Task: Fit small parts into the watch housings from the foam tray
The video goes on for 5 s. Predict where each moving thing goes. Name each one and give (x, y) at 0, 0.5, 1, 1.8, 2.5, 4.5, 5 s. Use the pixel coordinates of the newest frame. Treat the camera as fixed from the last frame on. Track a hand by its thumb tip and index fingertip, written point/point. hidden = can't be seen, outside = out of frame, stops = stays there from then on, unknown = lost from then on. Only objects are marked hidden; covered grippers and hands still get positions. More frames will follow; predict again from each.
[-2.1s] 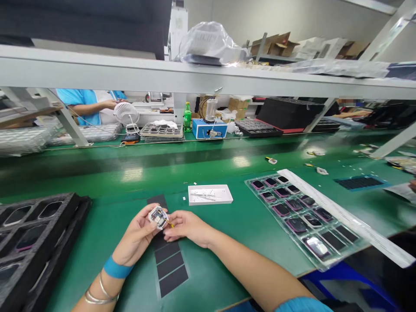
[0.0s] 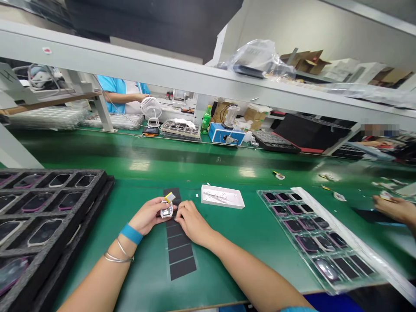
white watch housing with yellow-edged battery: (166, 209) (175, 215) (177, 216) (180, 216) (178, 208) hidden hidden
white watch housing with yellow-edged battery: (280, 176) (280, 176) (280, 176) (280, 176) (280, 176) (280, 176) (264, 171)
left hand: (173, 203)/(171, 203) (183, 209)/(181, 206) (185, 210)/(181, 209) (186, 212)/(185, 208) (178, 206)/(181, 199) unknown
right hand: (178, 218)/(177, 220) (181, 214)/(185, 214) (179, 215)/(184, 212) (185, 205)/(184, 205) (182, 210)/(177, 211) (209, 186)/(205, 182) (259, 172)/(264, 169)

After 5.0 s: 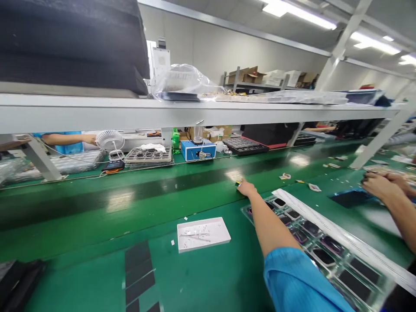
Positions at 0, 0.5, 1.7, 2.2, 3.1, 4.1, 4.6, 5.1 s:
white watch housing with yellow-edged battery: (240, 184) (202, 204) outside outside outside outside outside outside
right hand: (237, 185)/(241, 180) (203, 207)/(198, 190) (146, 307)/(144, 306) (161, 280)/(161, 282) (156, 287)/(153, 297) outside/(148, 290) (154, 286)/(148, 278) (144, 294)/(139, 294)

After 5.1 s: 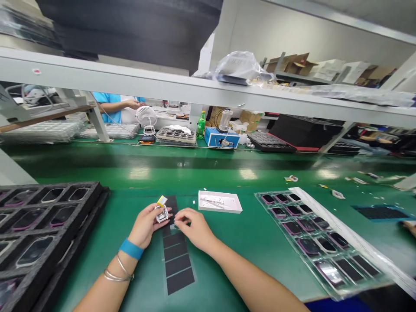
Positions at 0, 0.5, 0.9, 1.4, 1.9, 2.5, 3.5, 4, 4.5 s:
white watch housing with yellow-edged battery: (162, 214) (160, 219) (160, 220) (159, 219) (168, 222) (169, 224) (175, 222) (172, 217) (175, 217)
left hand: (166, 209)/(166, 206) (167, 212)/(165, 212) (166, 212)/(165, 211) (166, 212)/(165, 212) (176, 215)/(174, 214) (177, 217)/(174, 217) (180, 223)/(179, 214) (171, 214)/(176, 207) (177, 218)/(179, 207)
right hand: (177, 222)/(174, 221) (170, 230)/(168, 228) (169, 226)/(168, 228) (171, 229)/(170, 230) (173, 223)/(178, 222) (173, 224)/(177, 221) (181, 210)/(179, 211) (175, 219)/(171, 222) (175, 225)/(174, 206)

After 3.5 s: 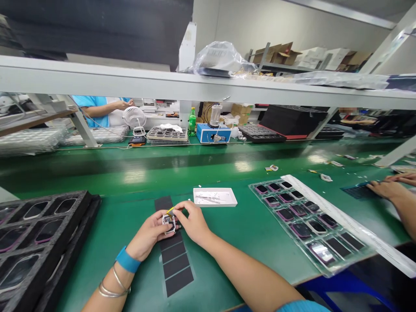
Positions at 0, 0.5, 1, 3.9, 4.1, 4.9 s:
white watch housing with yellow-edged battery: (273, 168) (273, 168) (273, 168) (234, 154) (230, 165) (192, 197)
left hand: (175, 224)/(174, 215) (165, 216)/(170, 207) (172, 219)/(173, 207) unknown
right hand: (175, 211)/(174, 211) (170, 220)/(166, 223) (170, 226)/(168, 207) (227, 163)/(227, 158) (201, 183)/(201, 172) (178, 219)/(177, 217)

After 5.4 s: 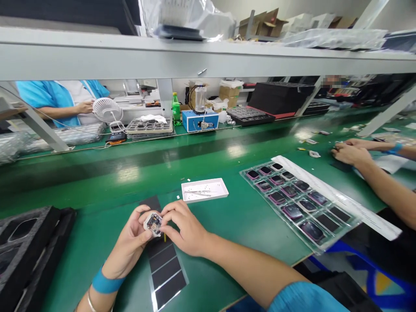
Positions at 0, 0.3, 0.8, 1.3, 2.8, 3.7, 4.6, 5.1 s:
white watch housing with yellow-edged battery: (154, 224) (154, 226) (159, 227) (159, 224) (161, 232) (136, 219) (140, 223) (139, 221)
left hand: (154, 228)/(149, 208) (150, 232)/(149, 209) (159, 233)/(153, 211) (160, 229)/(154, 210) (159, 229)/(161, 216) (137, 214)/(137, 210) (142, 215)/(142, 212) (142, 215)/(142, 211)
right hand: (162, 226)/(163, 225) (195, 193)/(190, 193) (169, 221)/(169, 226) (169, 220)/(167, 225) (164, 220)/(163, 212) (151, 233)/(148, 237) (152, 237)/(151, 237) (149, 235)/(150, 238)

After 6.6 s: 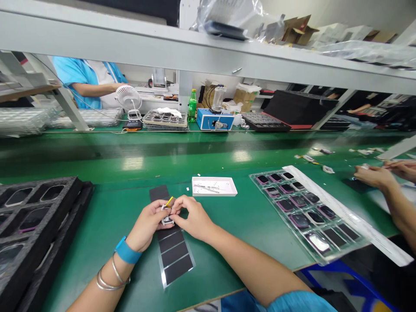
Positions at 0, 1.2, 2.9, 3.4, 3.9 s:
white watch housing with yellow-edged battery: (167, 216) (170, 213) (170, 209) (166, 207) (156, 198)
right hand: (173, 216)/(174, 211) (174, 207)/(171, 209) (166, 221)/(164, 202) (167, 224)/(168, 194) (178, 204)/(178, 191)

